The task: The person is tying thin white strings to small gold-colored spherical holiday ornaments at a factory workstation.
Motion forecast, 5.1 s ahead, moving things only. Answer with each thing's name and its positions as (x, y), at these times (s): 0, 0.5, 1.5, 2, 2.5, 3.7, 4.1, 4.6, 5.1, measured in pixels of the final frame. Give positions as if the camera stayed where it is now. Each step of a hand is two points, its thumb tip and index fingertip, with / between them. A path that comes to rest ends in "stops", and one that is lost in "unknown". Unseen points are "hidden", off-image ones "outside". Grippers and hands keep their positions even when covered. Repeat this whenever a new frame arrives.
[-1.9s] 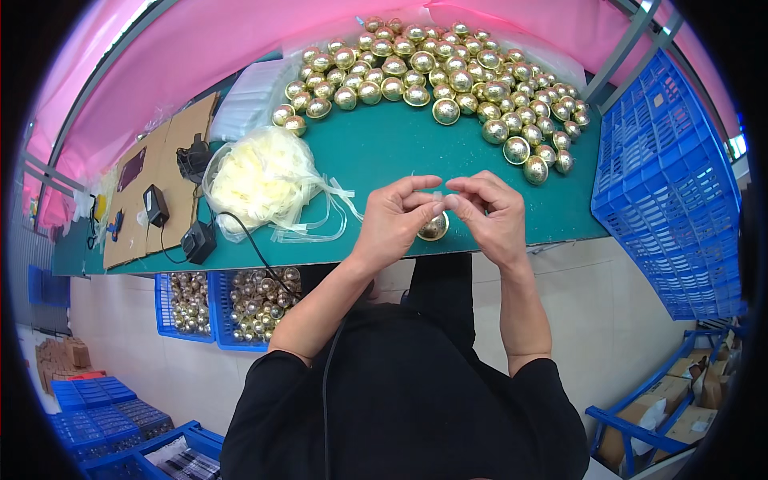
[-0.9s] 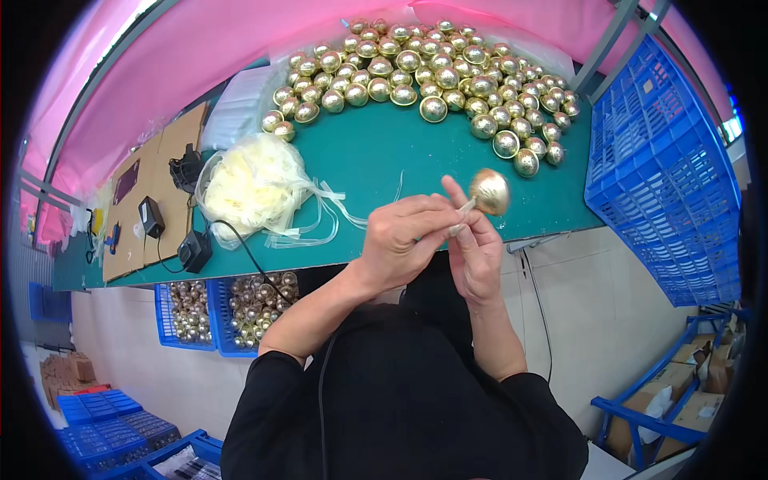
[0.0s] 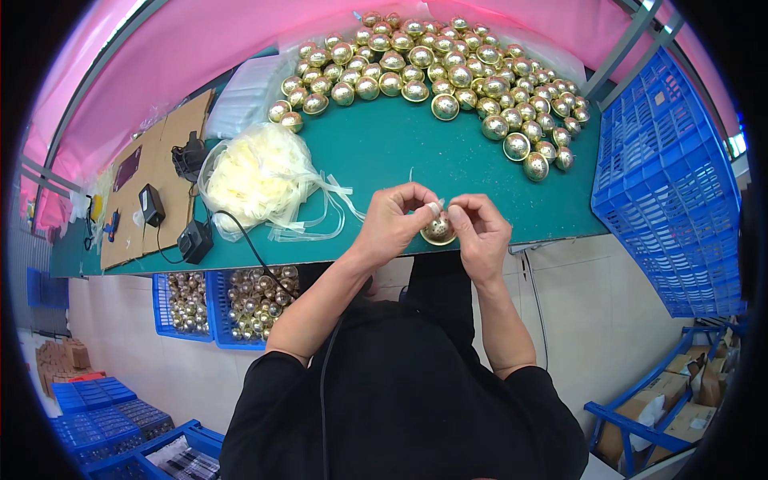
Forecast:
gold ball ornament: (438, 228) (426, 228) (429, 233) (418, 241) (397, 260) hidden hidden hidden hidden
thin white ribbon: (440, 206) (439, 205) (443, 203) (434, 206) (410, 230) hidden hidden hidden hidden
thin white ribbon: hidden hidden hidden hidden hidden (377, 231) (394, 226) (380, 203) (392, 199)
left hand: (446, 208)/(448, 208) (443, 204)/(447, 209) (447, 212)/(449, 209) (437, 215)/(438, 213) (415, 236)/(416, 235) (371, 232)/(380, 239) (379, 197)/(386, 204) (408, 217)/(407, 223) (385, 201)/(384, 192)
right hand: (461, 210)/(460, 204) (451, 207)/(446, 209) (465, 195)/(461, 193) (446, 210)/(442, 202) (428, 221)/(426, 220) (398, 229)/(400, 230) (424, 238)/(426, 237) (400, 204)/(399, 204) (409, 201)/(409, 202)

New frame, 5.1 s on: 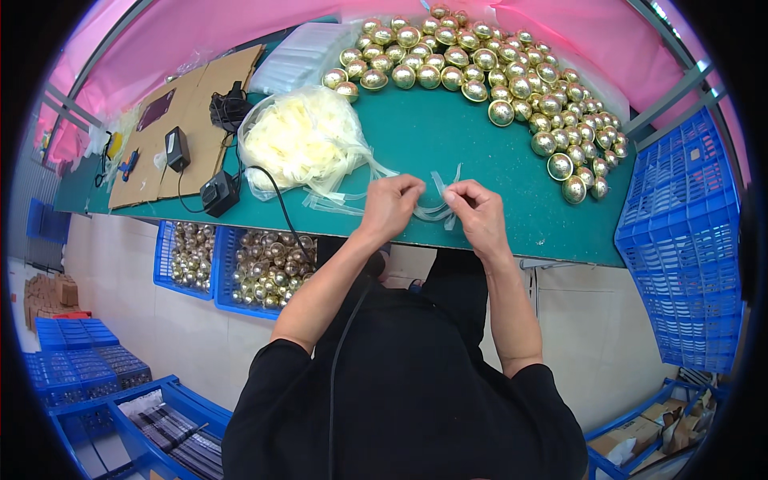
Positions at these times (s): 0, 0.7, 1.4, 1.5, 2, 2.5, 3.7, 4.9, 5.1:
gold ball ornament: (500, 113) (500, 113) (500, 113) (500, 113) (502, 111) (495, 200) (489, 209) (483, 205) (483, 206)
thin white ribbon: (439, 187) (454, 200) (471, 192) (477, 191) (486, 200) (510, 196) (497, 192) stops
left hand: (431, 189)/(431, 179) (464, 197)/(462, 200) (474, 181)/(474, 189) (472, 164)/(472, 166) (511, 127)/(508, 102) (502, 213)/(506, 186) (498, 208)/(500, 197) (489, 193)/(490, 190) (490, 194)/(491, 187)
right hand: (458, 193)/(456, 194) (471, 203)/(466, 205) (489, 197)/(491, 194) (499, 193)/(501, 191) (513, 194)/(512, 195) (523, 201)/(521, 201) (511, 206)/(510, 199) (501, 204)/(501, 197) (501, 203)/(501, 197)

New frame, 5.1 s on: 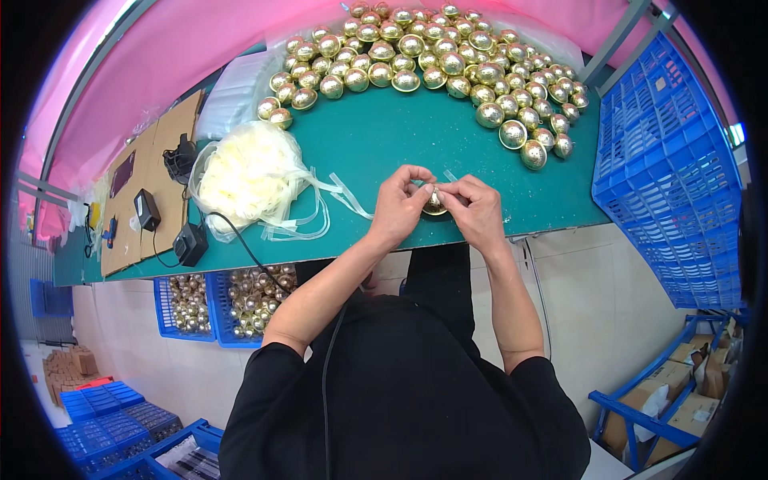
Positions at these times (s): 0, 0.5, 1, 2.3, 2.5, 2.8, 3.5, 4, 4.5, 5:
gold ball ornament: (434, 200) (434, 200) (435, 200) (421, 203) (420, 205) (417, 210) (416, 210) (421, 212) (424, 220) (528, 216)
thin white ribbon: (448, 178) (452, 175) (453, 175) (450, 216) (443, 214) (426, 182) (429, 179) (432, 182) (458, 179) (480, 214)
left hand: (439, 185)/(440, 178) (435, 188)/(438, 177) (441, 186)/(441, 176) (431, 166)/(434, 167) (429, 166)/(430, 168) (431, 175)/(432, 174) (434, 182)/(433, 167) (439, 185)/(435, 169) (455, 181)/(456, 171) (465, 224)/(476, 213)
right hand: (452, 193)/(450, 186) (452, 193)/(449, 186) (451, 194)/(449, 186) (458, 211)/(444, 192) (446, 207)/(434, 195) (434, 194)/(427, 204) (433, 194)/(428, 207) (450, 183)/(450, 175) (487, 180)/(481, 182) (484, 214)/(472, 200)

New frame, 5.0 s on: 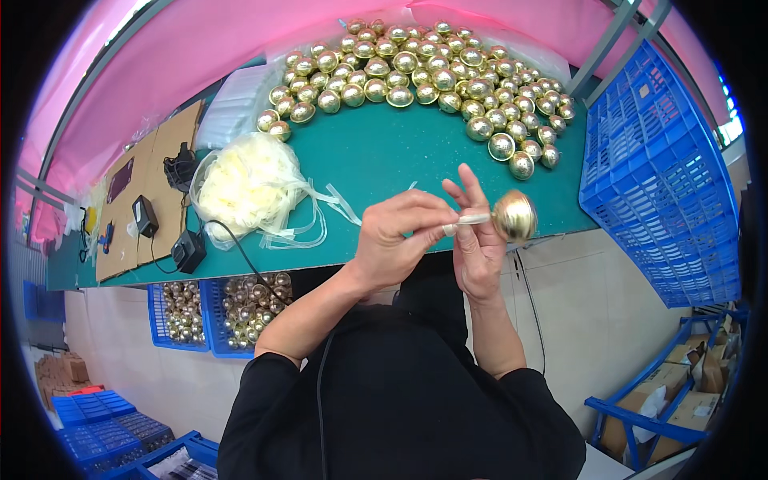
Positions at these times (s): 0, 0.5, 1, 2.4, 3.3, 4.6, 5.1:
gold ball ornament: (514, 216) (419, 244) (424, 222) (424, 238) (287, 263) hidden hidden
thin white ribbon: (470, 220) (442, 216) (430, 206) (438, 205) (266, 254) hidden hidden
thin white ribbon: hidden hidden hidden hidden (382, 226) (361, 223) (376, 223)
left hand: (457, 229)/(466, 219) (446, 218)/(450, 218) (438, 205)/(438, 207) (440, 208)/(443, 211) (269, 246)/(271, 242) (363, 205)/(366, 212) (382, 216)/(383, 223)
right hand: (473, 220)/(462, 207) (457, 213)/(457, 213) (446, 209)/(444, 205) (456, 198)/(454, 197) (413, 206)/(411, 200) (375, 214)/(376, 213) (378, 208)/(376, 204)

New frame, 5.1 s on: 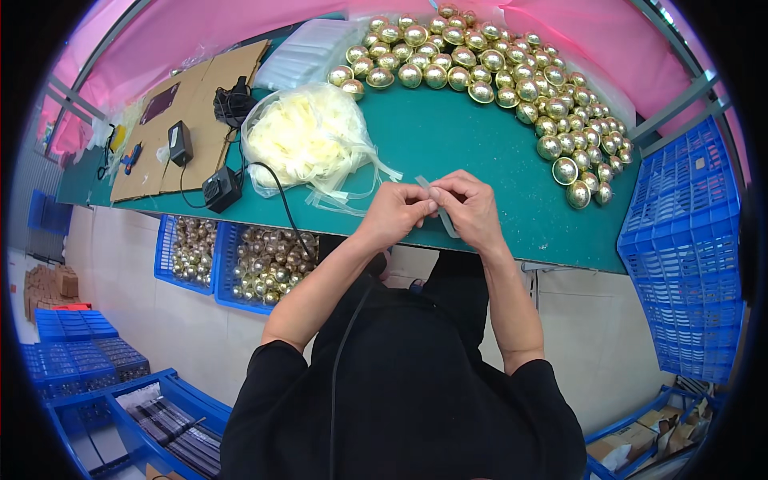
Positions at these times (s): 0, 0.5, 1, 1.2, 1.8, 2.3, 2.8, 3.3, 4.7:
gold ball ornament: (481, 92) (481, 92) (481, 92) (481, 92) (481, 92) (481, 92) (481, 92) (482, 88) (497, 215)
thin white ribbon: (438, 206) (437, 207) (515, 187) (586, 212) (485, 195) (477, 198) (489, 194) (496, 216) (504, 206)
left hand: (445, 202)/(444, 208) (443, 188)/(443, 192) (423, 157)/(420, 158) (421, 163)/(417, 164) (489, 189)/(488, 185) (485, 196)/(476, 206) (491, 171)/(484, 177) (492, 106)/(497, 88) (506, 220)/(510, 201)
right hand: (445, 192)/(443, 187) (448, 195)/(449, 194) (602, 176)/(595, 171) (635, 198)/(629, 193) (504, 200)/(500, 205) (491, 204)/(491, 199) (499, 198)/(501, 195) (515, 189)/(514, 191) (517, 215)/(518, 207)

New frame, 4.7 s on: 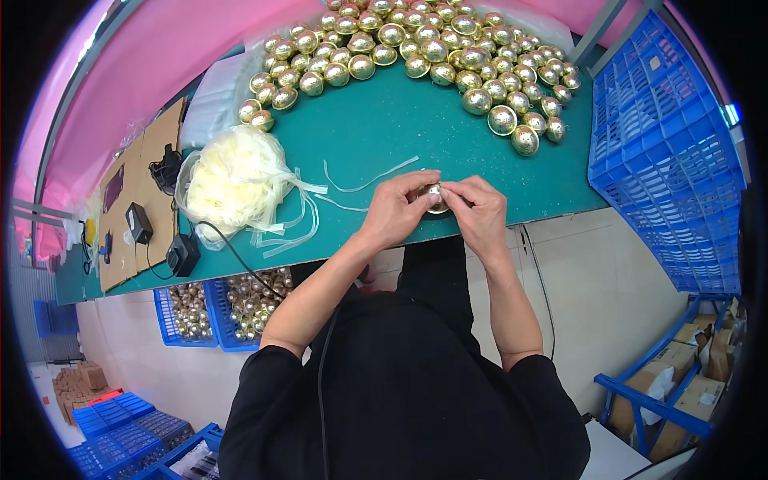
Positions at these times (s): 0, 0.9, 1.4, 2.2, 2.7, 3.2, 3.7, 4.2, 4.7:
gold ball ornament: (434, 198) (435, 200) (431, 201) (412, 197) (411, 206) (412, 201) (410, 209) (450, 168) (469, 282)
thin white ribbon: (439, 186) (436, 189) (432, 185) (421, 186) (423, 179) (416, 172) (430, 179) (467, 206) (456, 233)
left hand: (447, 200)/(446, 178) (440, 189)/(447, 180) (429, 185)/(433, 185) (424, 167)/(428, 168) (428, 183)/(430, 162) (426, 177)/(422, 156) (441, 181)/(439, 166) (471, 200)/(481, 191) (450, 215)/(456, 212)
right hand: (456, 191)/(454, 182) (455, 193)/(454, 183) (452, 194)/(450, 187) (435, 193)/(423, 194) (427, 188)/(419, 201) (453, 178)/(453, 168) (447, 171)/(449, 171) (477, 206)/(459, 202) (467, 205)/(465, 202)

